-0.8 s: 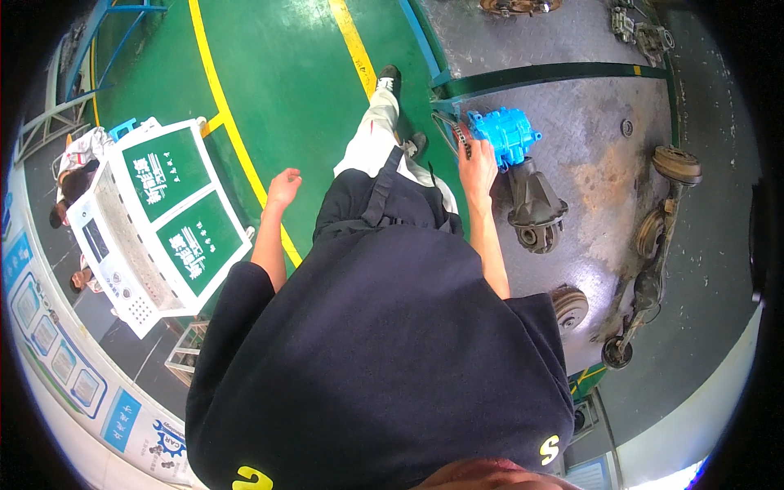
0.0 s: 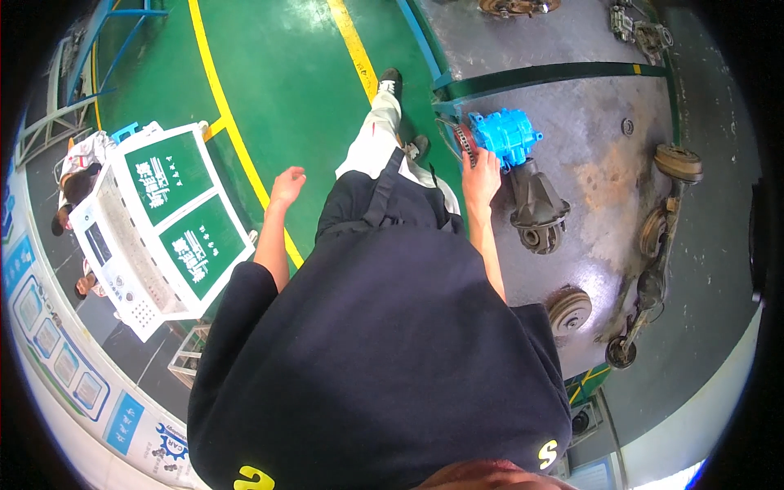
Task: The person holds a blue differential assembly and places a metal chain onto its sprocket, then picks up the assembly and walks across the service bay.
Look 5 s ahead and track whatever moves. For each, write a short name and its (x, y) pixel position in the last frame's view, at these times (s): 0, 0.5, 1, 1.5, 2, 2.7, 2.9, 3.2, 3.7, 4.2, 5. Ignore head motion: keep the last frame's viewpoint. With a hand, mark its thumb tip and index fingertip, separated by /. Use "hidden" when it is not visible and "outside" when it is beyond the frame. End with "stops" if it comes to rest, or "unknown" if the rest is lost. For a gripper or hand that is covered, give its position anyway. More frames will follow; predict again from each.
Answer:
left hand: (303, 175)/(301, 169) (299, 180)/(297, 174) (296, 172)/(294, 166) (296, 171)/(294, 164) (297, 172)/(295, 166) (297, 169)/(294, 164) (300, 165)/(298, 160) (293, 167)/(290, 160) (295, 164)/(292, 158) (288, 172)/(285, 167) (286, 166)/(283, 160)
right hand: (468, 154)/(479, 154) (466, 183)/(473, 187) (466, 155)/(468, 170) (478, 169)/(476, 174) (471, 183)/(493, 192) (472, 175)/(481, 180) (465, 158)/(481, 163) (468, 189)/(485, 201) (465, 156)/(475, 159) (470, 162)/(480, 169) (464, 156)/(482, 165)

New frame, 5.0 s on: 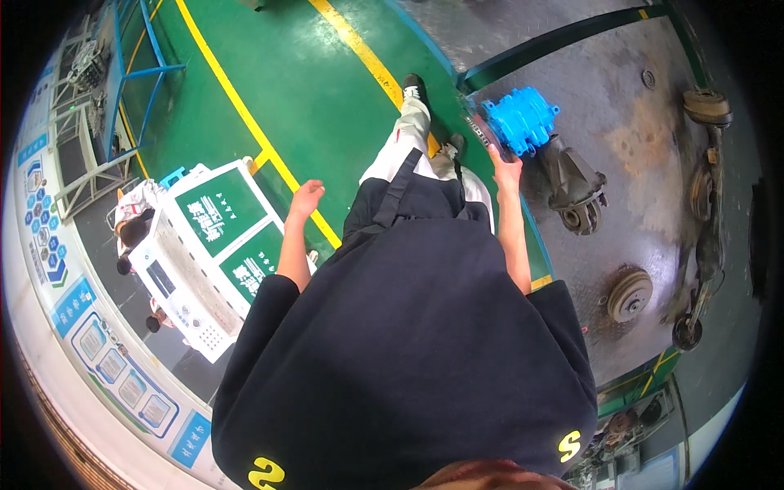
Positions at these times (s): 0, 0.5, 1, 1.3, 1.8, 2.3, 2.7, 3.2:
right hand: (489, 146)/(511, 151) (488, 153)/(514, 160) (500, 176)/(523, 184) (484, 145)/(519, 157) (496, 159)/(519, 165) (505, 180)/(532, 194) (488, 142)/(521, 152) (499, 154)/(526, 162)

